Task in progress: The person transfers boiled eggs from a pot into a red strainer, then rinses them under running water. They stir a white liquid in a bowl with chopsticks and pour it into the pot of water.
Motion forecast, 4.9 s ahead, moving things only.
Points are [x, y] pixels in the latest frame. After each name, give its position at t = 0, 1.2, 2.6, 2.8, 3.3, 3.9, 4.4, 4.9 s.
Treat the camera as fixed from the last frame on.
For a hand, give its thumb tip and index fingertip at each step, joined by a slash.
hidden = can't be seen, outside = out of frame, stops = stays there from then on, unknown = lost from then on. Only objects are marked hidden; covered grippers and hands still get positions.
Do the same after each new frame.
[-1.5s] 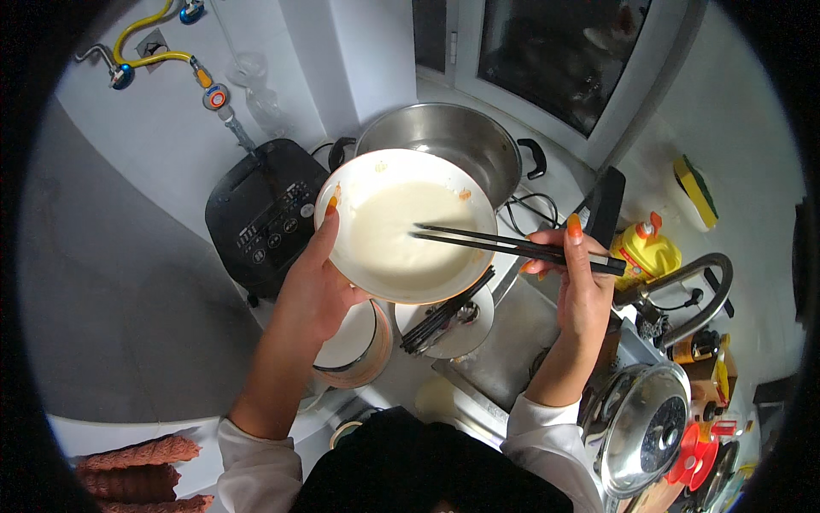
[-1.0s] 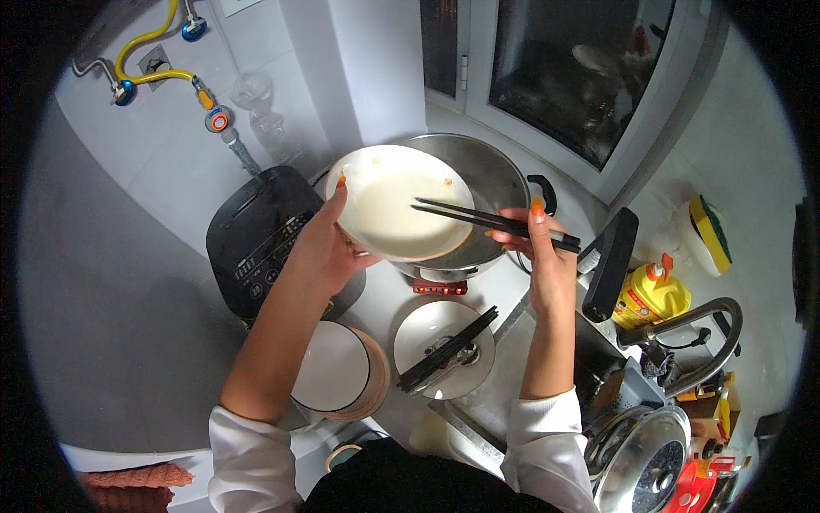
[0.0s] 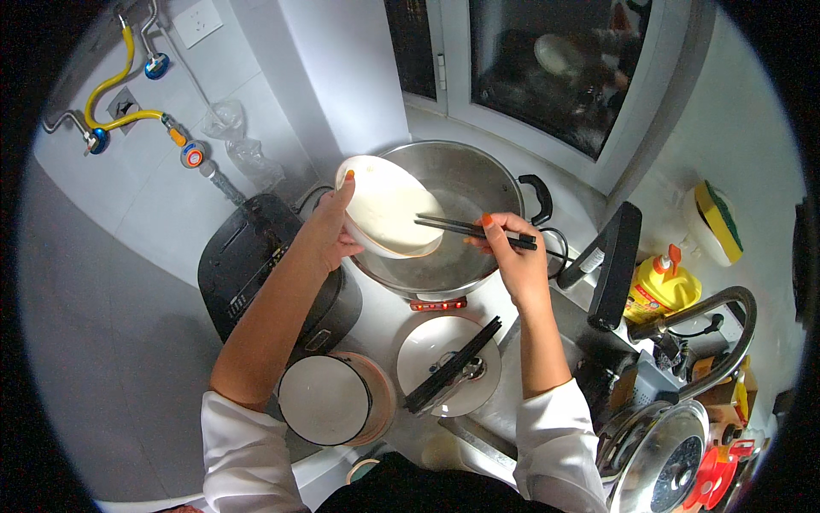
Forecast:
white bowl with pumpkin pattern: [388, 208] [387, 197] [387, 181] [385, 182] [379, 178] [376, 180] stops
pair of black chopsticks: [475, 231] [473, 234] [449, 249] [453, 217] [482, 247] [444, 209] [470, 253] [439, 200]
left hand: [346, 178]/[351, 193] [357, 168]/[326, 156] [353, 186]/[333, 136] [351, 186]/[330, 137] [345, 184]/[329, 137] [341, 183]/[327, 138] stops
right hand: [487, 221]/[479, 226] [493, 233]/[479, 234] [443, 248]/[448, 242] [448, 215]/[449, 215] [473, 231]/[482, 235] [439, 207]/[443, 205] [467, 243]/[472, 245] [439, 199]/[438, 197]

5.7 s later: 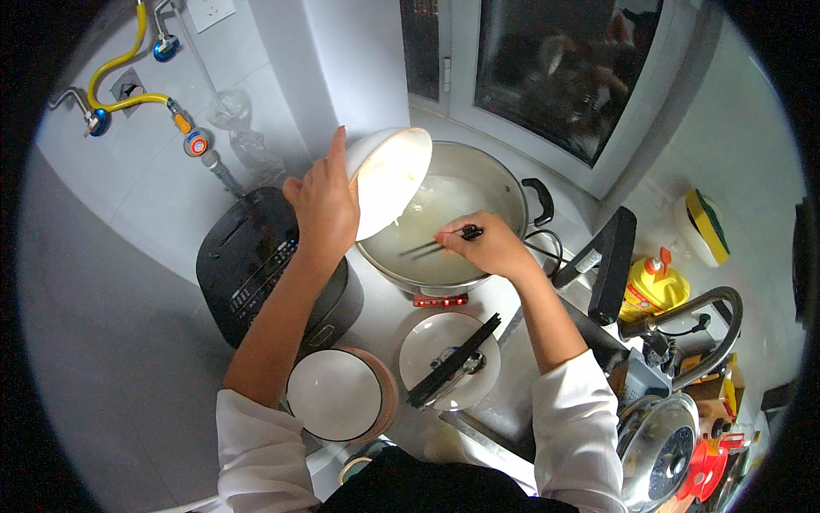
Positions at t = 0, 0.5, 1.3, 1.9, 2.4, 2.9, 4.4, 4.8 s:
white bowl with pumpkin pattern: [384, 181] [388, 180] [387, 188] [400, 196] [394, 189] [401, 179] [420, 176] [424, 177]
pair of black chopsticks: [442, 242] [489, 214] [496, 236] [427, 259] [471, 259] [436, 274] [473, 253] [496, 247]
left hand: [350, 178]/[337, 131] [353, 175]/[339, 130] [346, 173]/[330, 142] [360, 164]/[340, 153] [354, 165]/[330, 146] [359, 174]/[340, 133] [369, 197]/[377, 130] [371, 194]/[384, 137]
right hand: [443, 238]/[443, 237] [492, 213]/[489, 214] [502, 233]/[500, 229] [433, 284]/[433, 260] [477, 276]/[478, 260] [446, 303]/[445, 282] [480, 271]/[481, 260] [493, 264]/[497, 250]

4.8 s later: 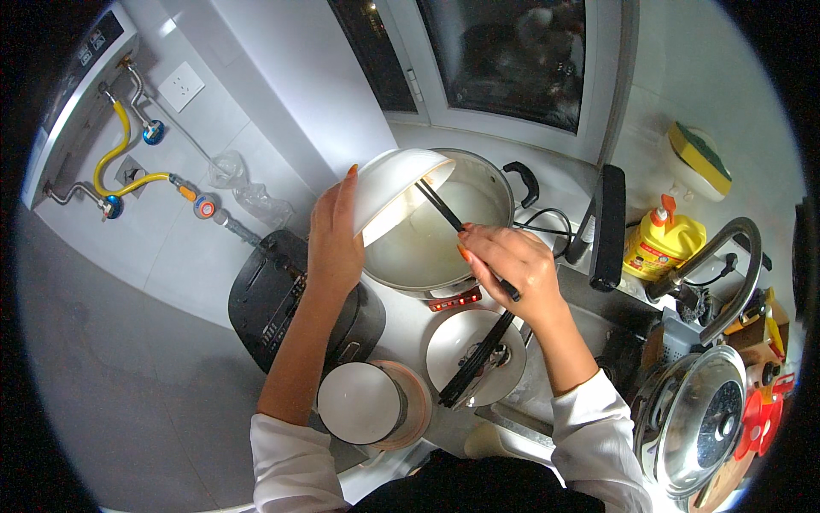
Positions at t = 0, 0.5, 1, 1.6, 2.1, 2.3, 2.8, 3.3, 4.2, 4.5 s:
pair of black chopsticks: [468, 240] [456, 258] [454, 251] [430, 274] [442, 267] [426, 267] [447, 265] [450, 267] [445, 276] [438, 245]
right hand: [470, 256]/[468, 242] [467, 272]/[464, 261] [466, 270]/[461, 257] [439, 290]/[434, 278] [449, 286]/[447, 272] [429, 282]/[430, 270] [453, 280]/[454, 269] [457, 282]/[455, 271] [448, 291]/[447, 278] [441, 270]/[442, 255]

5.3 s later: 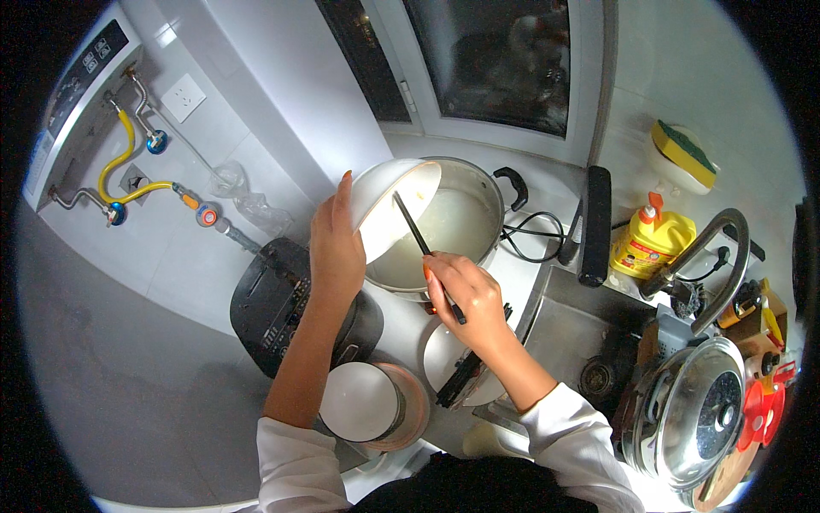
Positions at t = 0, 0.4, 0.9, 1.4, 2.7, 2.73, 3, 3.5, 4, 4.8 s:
white bowl with pumpkin pattern: [391, 206] [386, 207] [388, 207] [389, 209] [345, 223] [343, 223] [340, 225] [346, 227] stops
pair of black chopsticks: [429, 256] [442, 278] [429, 266] [446, 283] [440, 247] [438, 245] [442, 219] [446, 248] [431, 207] [423, 231]
left hand: [350, 223]/[342, 174] [347, 224]/[340, 176] [348, 223]/[339, 173] [351, 225]/[343, 176] [308, 240]/[300, 229] [309, 242]/[301, 231] [309, 245]/[311, 237] [317, 246]/[324, 238] [315, 247]/[320, 236] [318, 245]/[327, 237]
right hand: [432, 279]/[433, 263] [445, 293]/[446, 280] [434, 283]/[432, 270] [449, 294]/[448, 288] [431, 243]/[438, 243] [428, 242]/[435, 243] [435, 221]/[438, 219] [439, 248]/[443, 243] [429, 209]/[431, 208] [418, 233]/[419, 230]

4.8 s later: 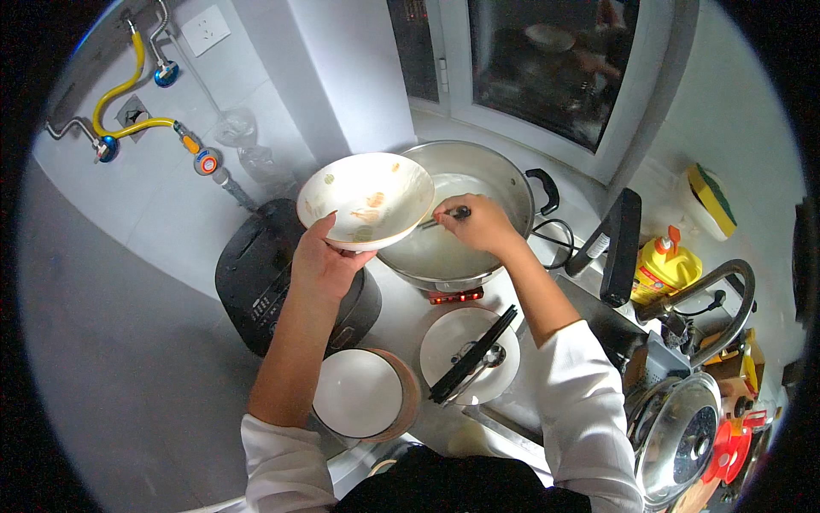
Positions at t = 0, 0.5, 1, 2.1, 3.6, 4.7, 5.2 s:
white bowl with pumpkin pattern: [365, 201] [364, 202] [388, 213] [498, 350] [561, 320] [571, 326] [568, 324]
pair of black chopsticks: [445, 218] [478, 230] [497, 234] [679, 383] [626, 323] [636, 327] [636, 327]
left hand: [333, 215]/[340, 207] [333, 215]/[340, 206] [348, 234]/[361, 221] [465, 385]/[466, 348] [535, 347]/[538, 317] [546, 344]/[558, 325] [538, 343]/[549, 324]
right hand: [440, 219]/[439, 216] [474, 227]/[474, 225] [494, 230]/[495, 229] [679, 356]/[655, 357] [616, 318]/[623, 281] [627, 321]/[633, 285] [628, 319]/[634, 286]

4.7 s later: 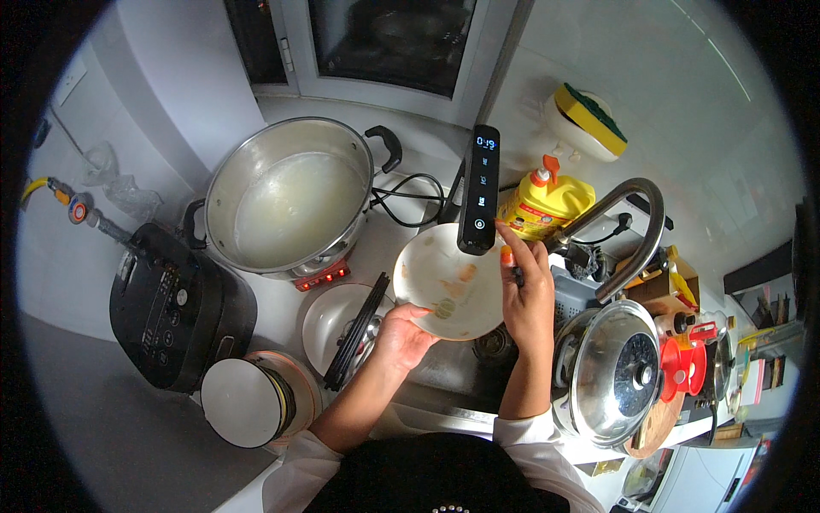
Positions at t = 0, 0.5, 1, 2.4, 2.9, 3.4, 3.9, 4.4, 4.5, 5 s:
white bowl with pumpkin pattern: [450, 282] [447, 281] hidden [407, 303] [400, 318] [396, 328] [393, 324] [394, 320] [396, 322] [409, 344]
pair of black chopsticks: [518, 272] [518, 272] [507, 267] [537, 339] [505, 352] [522, 348] [522, 334] [523, 325] [520, 328] [525, 337]
right hand: [506, 266]/[503, 227] [506, 264]/[504, 227] [497, 265]/[493, 222] [627, 344]/[589, 333] [549, 346]/[534, 345] [570, 335]/[554, 338] [583, 329]/[567, 329] [587, 327]/[568, 327] [582, 326]/[565, 327] [575, 320]/[562, 324]

